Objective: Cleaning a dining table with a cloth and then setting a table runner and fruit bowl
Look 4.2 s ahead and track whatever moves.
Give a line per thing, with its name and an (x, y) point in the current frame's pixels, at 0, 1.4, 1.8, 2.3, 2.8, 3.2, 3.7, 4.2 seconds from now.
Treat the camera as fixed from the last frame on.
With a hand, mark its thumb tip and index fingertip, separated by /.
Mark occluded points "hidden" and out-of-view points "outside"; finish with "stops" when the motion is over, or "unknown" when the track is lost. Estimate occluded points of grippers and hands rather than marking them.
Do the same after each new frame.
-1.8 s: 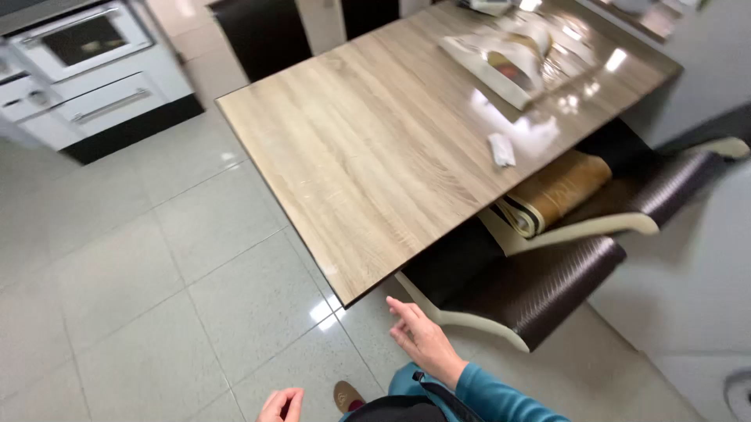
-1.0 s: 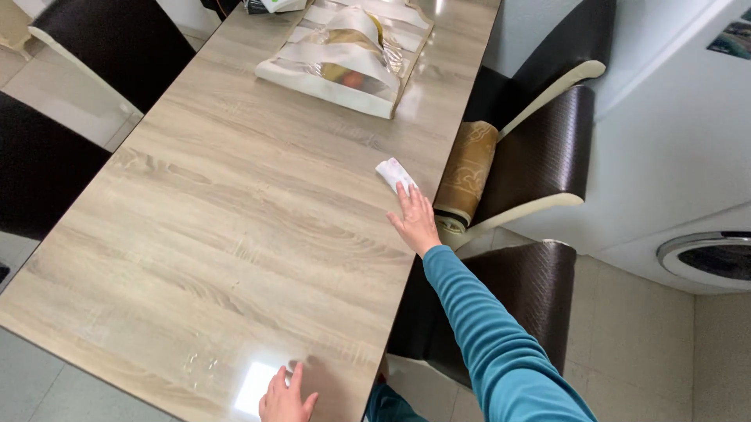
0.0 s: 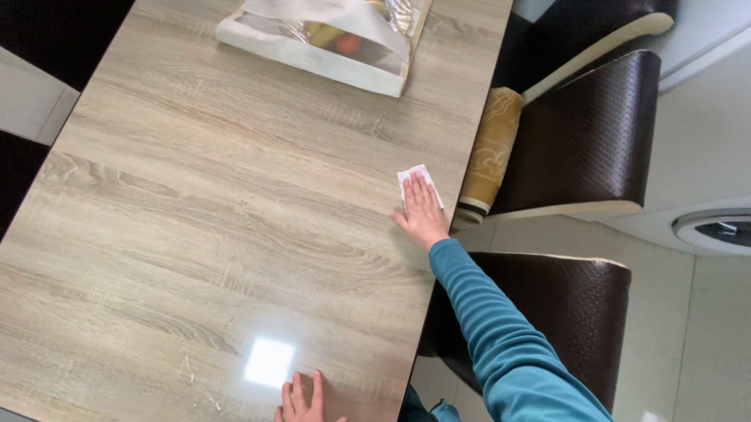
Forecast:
small white and pink wipe: (419, 185) (260, 381) outside outside outside (206, 414) outside (214, 373)
left hand: (353, 416)/(316, 374) outside outside/(146, 398) outside/(97, 394) outside/(74, 396) outside/(73, 386) (69, 414)/(74, 368) (70, 358)/(66, 320)
right hand: (392, 214)/(407, 178) (293, 380)/(286, 344) outside/(370, 396) outside (211, 415)/(230, 397) (251, 387)/(273, 366) (307, 403)/(332, 410) (251, 358)/(259, 348)

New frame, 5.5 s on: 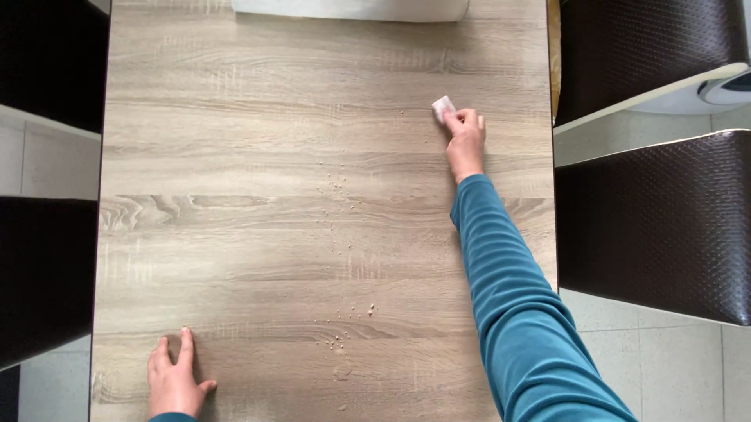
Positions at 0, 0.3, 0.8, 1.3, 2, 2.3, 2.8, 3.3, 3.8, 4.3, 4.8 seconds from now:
small white and pink wipe: (444, 109) (404, 177) (351, 317) (469, 239) (396, 97) (339, 166) (330, 309) (404, 267) (389, 284) (436, 128) (376, 193)
left hand: (213, 384)/(184, 331) (215, 377)/(186, 325) (221, 369)/(192, 316) (221, 364)/(191, 315) (220, 381)/(192, 328) (224, 377)/(195, 325) (226, 371)/(198, 318) (223, 376)/(194, 323) (222, 377)/(194, 323) stops
right hand: (457, 127)/(442, 115) (412, 190)/(405, 180) (359, 333)/(350, 322) (479, 257)/(480, 240) (404, 109)/(401, 94) (353, 173)/(342, 158) (343, 316)/(332, 305) (420, 276)/(408, 259) (392, 268)/(397, 266) (448, 144)/(435, 131) (378, 196)/(385, 207)

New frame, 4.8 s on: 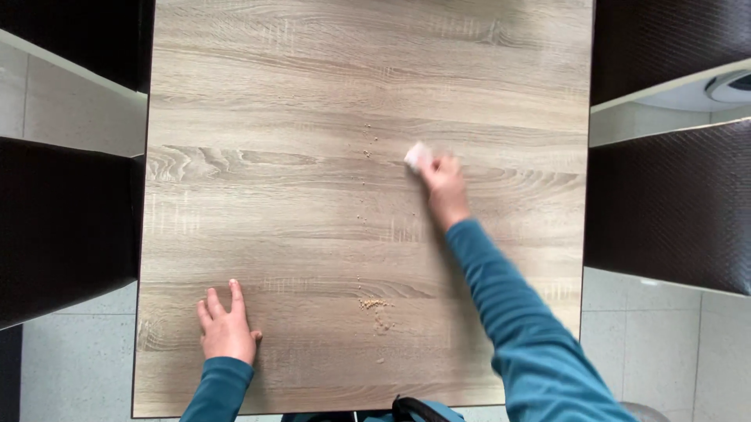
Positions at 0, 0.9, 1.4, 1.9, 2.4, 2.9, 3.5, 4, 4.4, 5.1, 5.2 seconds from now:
small white and pink wipe: (418, 157) (459, 56) (348, 135) (346, 269) (368, 44) (284, 136) (337, 253) (221, 161) (281, 261) (365, 317) (370, 302)
left hand: (258, 335)/(232, 282) (262, 335)/(236, 282) (263, 337)/(240, 285) (261, 336)/(235, 282) (259, 329)/(238, 279) (246, 320)/(241, 283) (273, 344)/(244, 305) (269, 409)/(253, 386) outside (338, 395)/(360, 409) (347, 387)/(366, 391)
right hand: (422, 160)/(425, 172) (460, 69)/(454, 65) (355, 143)/(365, 145) (367, 273)/(352, 276) (369, 45)/(372, 59) (302, 148)/(288, 139) (357, 257)/(346, 262) (223, 167)/(236, 168) (301, 255)/(283, 262) (380, 323)/(370, 320) (387, 304)/(377, 306)

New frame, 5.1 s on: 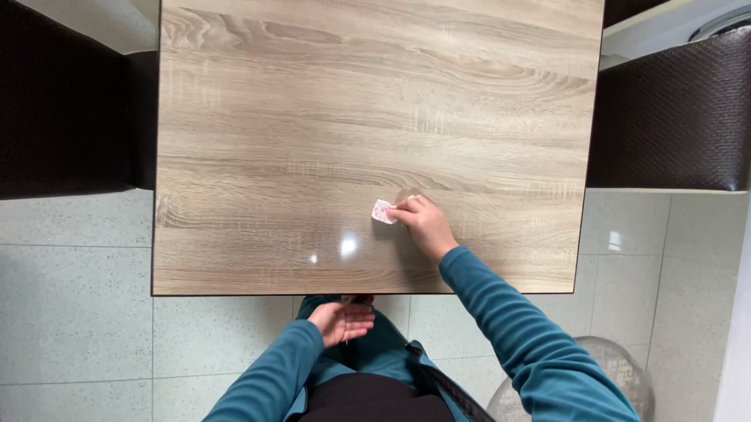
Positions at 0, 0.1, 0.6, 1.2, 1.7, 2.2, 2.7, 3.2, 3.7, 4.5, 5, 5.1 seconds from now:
small white and pink wipe: (384, 211) (389, 196) (415, 181) (411, 126) (365, 160) (196, 188) (288, 257) (372, 221) (374, 210) (393, 229) stops
left hand: (350, 297)/(370, 311) (358, 291)/(375, 297) (360, 273)/(381, 277) (351, 278)/(376, 283) (349, 284)/(371, 289) (338, 287)/(359, 286) (340, 289)/(362, 286) (369, 253)/(367, 252) (366, 234)/(361, 233) (374, 250)/(379, 242) (381, 238)/(381, 228) (387, 240)/(389, 226)
right hand: (397, 217)/(388, 214) (405, 199)/(396, 200) (424, 195)/(417, 182) (420, 137)/(413, 132) (382, 167)/(368, 166) (217, 199)/(208, 195) (300, 263)/(288, 272) (391, 203)/(381, 202) (384, 222)/(384, 225) (392, 232)/(384, 229) (402, 229)/(397, 220) (390, 240)/(394, 219)

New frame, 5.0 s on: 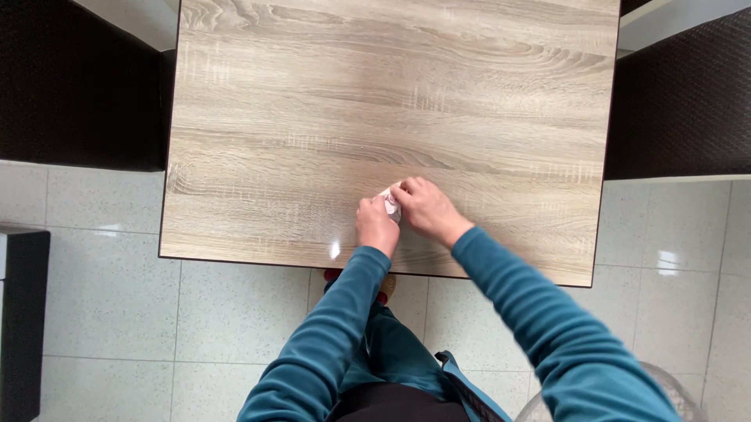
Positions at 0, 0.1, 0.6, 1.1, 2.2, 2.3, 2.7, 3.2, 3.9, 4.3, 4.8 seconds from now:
small white and pink wipe: (391, 202) (390, 202) (383, 218) (484, 228) (365, 144) (338, 155) (218, 168) (354, 194) (521, 240) (357, 226) (195, 228)
left hand: (382, 215)/(382, 205) (388, 218)/(392, 205) (362, 262)/(366, 239) (338, 275)/(351, 271) (256, 259)/(275, 255) (254, 260)/(273, 255) (249, 258)/(273, 256) (261, 259)/(282, 253) (261, 258)/(280, 247) (211, 261)/(230, 249) (168, 260)/(191, 248)
right hand: (401, 204)/(396, 195) (389, 216)/(394, 194) (384, 220)/(387, 213) (484, 231)/(487, 223) (372, 142)/(374, 146) (347, 154)/(349, 159) (222, 172)/(225, 175) (354, 212)/(357, 213) (530, 241)/(530, 244) (359, 227)/(366, 231) (200, 228)/(207, 226)

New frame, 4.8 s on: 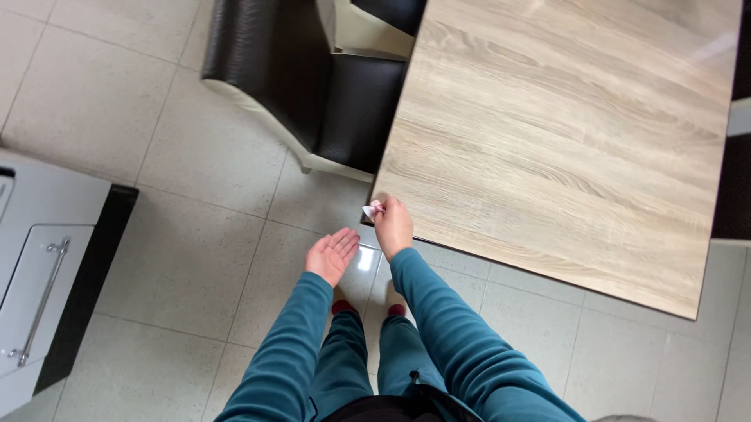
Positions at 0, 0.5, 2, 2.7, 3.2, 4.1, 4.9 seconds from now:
small white and pink wipe: (373, 210) (278, 309) outside outside outside hidden hidden
left hand: (329, 235)/(346, 229) (233, 306)/(267, 288) outside outside outside outside outside
right hand: (379, 211)/(383, 210) (271, 313)/(267, 302) outside outside outside outside outside

